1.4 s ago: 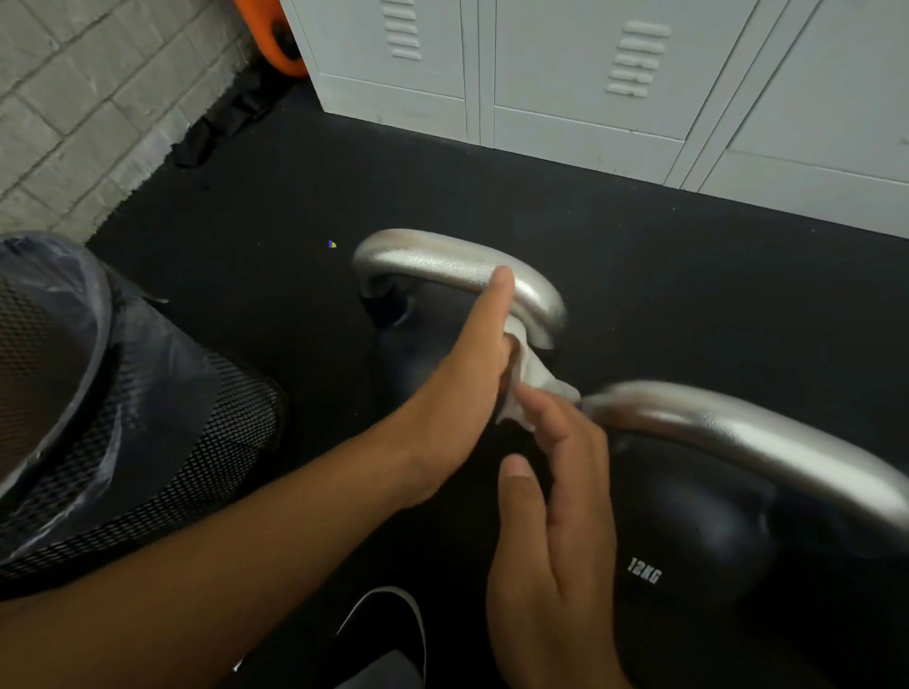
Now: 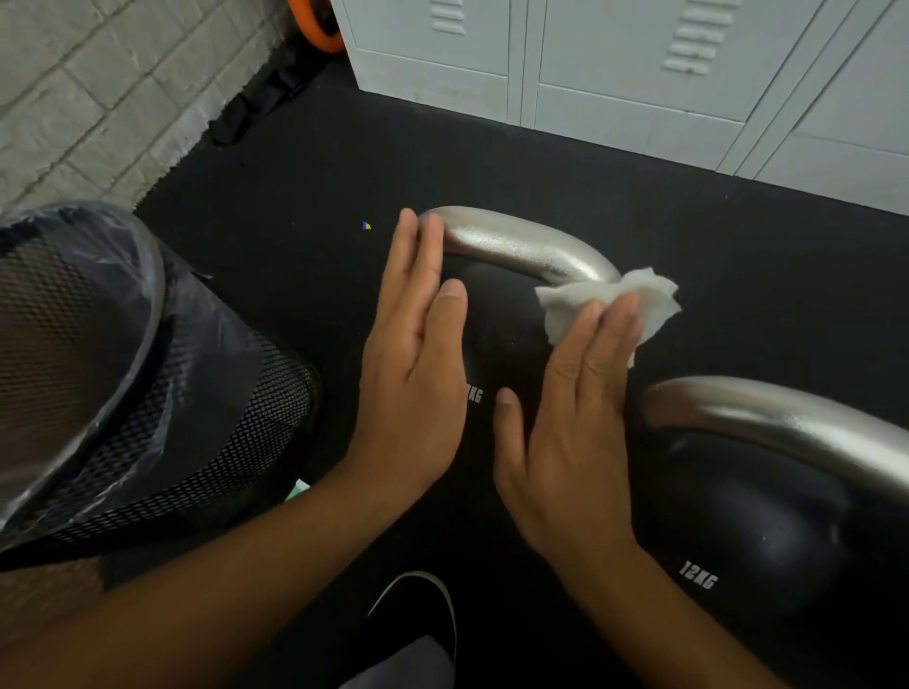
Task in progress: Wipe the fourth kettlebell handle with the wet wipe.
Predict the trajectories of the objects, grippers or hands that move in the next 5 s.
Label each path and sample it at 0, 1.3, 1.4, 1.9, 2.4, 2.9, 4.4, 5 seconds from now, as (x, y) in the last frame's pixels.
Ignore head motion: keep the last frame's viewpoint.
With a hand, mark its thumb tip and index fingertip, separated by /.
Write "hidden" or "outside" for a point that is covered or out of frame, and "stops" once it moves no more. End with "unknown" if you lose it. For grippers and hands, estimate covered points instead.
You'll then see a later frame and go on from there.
white wet wipe: (611, 304) (602, 246) (598, 252) (579, 257) (531, 229) (426, 243) (407, 218) (437, 200)
left hand: (450, 284)/(434, 212) (448, 281)/(431, 198) (444, 283)/(431, 199) (432, 283)/(418, 206) (470, 327)/(442, 227) (452, 332)/(426, 253) (409, 283)/(398, 227) (372, 180)/(450, 209)
right hand: (512, 386)/(605, 303) (477, 349)/(551, 251) (494, 360)/(555, 262) (497, 367)/(537, 264) (456, 344)/(479, 247) (542, 352)/(565, 240) (540, 361)/(563, 241) (539, 370)/(563, 242)

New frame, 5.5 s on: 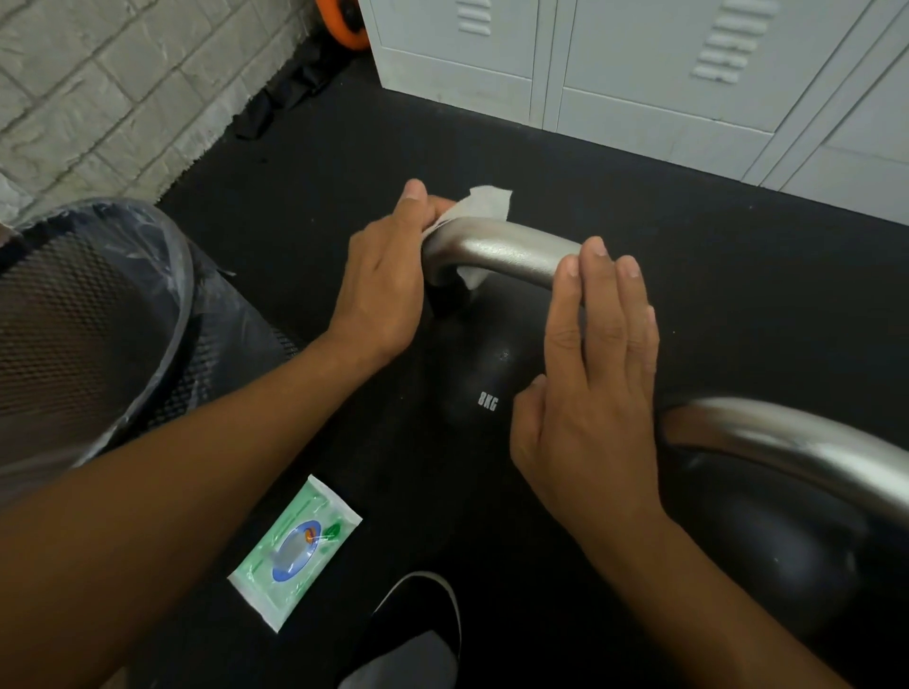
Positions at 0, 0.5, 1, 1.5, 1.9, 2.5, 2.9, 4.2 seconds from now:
white wet wipe: (474, 209) (615, 246) (521, 249) (523, 244) (563, 251) (640, 300) (641, 314) (610, 257)
left hand: (410, 186)/(475, 230) (567, 234)/(572, 247) (479, 204)/(498, 190) (492, 228)/(503, 222) (491, 224)/(503, 222) stops
right hand: (560, 382)/(586, 261) (553, 380)/(621, 255) (552, 258)/(542, 207) (530, 254)/(532, 226) (571, 279)/(575, 231) (625, 322)/(630, 273) (605, 363)/(671, 304) (556, 347)/(627, 264)

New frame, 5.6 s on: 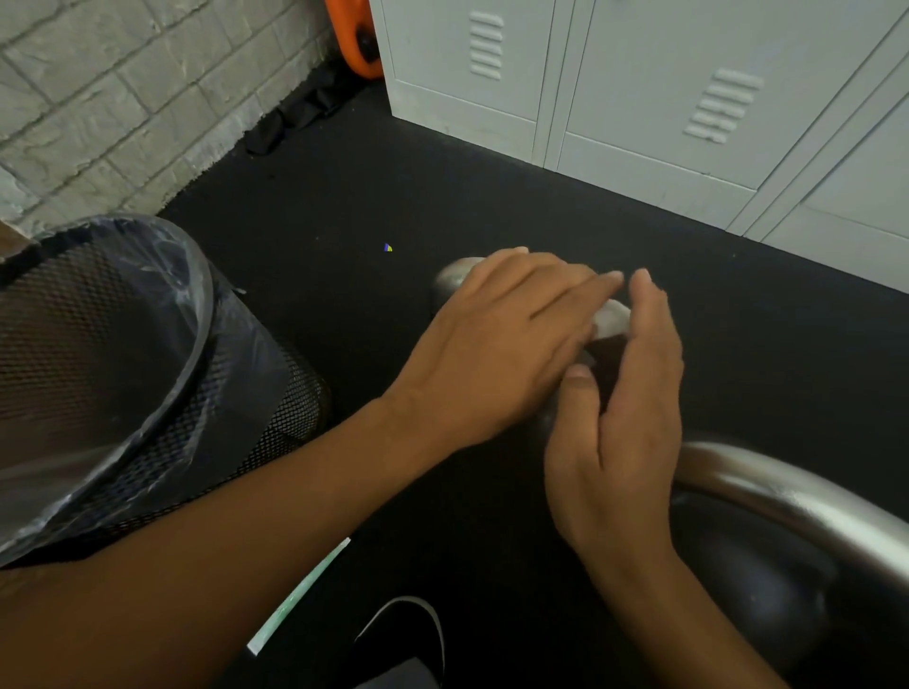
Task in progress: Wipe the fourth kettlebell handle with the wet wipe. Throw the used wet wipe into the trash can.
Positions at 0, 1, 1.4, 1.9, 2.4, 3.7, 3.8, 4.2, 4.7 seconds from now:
white wet wipe: (611, 318) (453, 259) (455, 248) (558, 261) (613, 324) (543, 267) (516, 274) (356, 340) outside
left hand: (578, 331)/(590, 277) (433, 264)/(474, 277) (432, 262)/(469, 279) (604, 372)/(609, 299) (512, 334)/(514, 260) (500, 338)/(497, 266) (504, 330)/(492, 271) (347, 292)/(338, 271) outside
right hand: (581, 374)/(646, 283) (549, 365)/(612, 278) (546, 360)/(613, 272) unknown

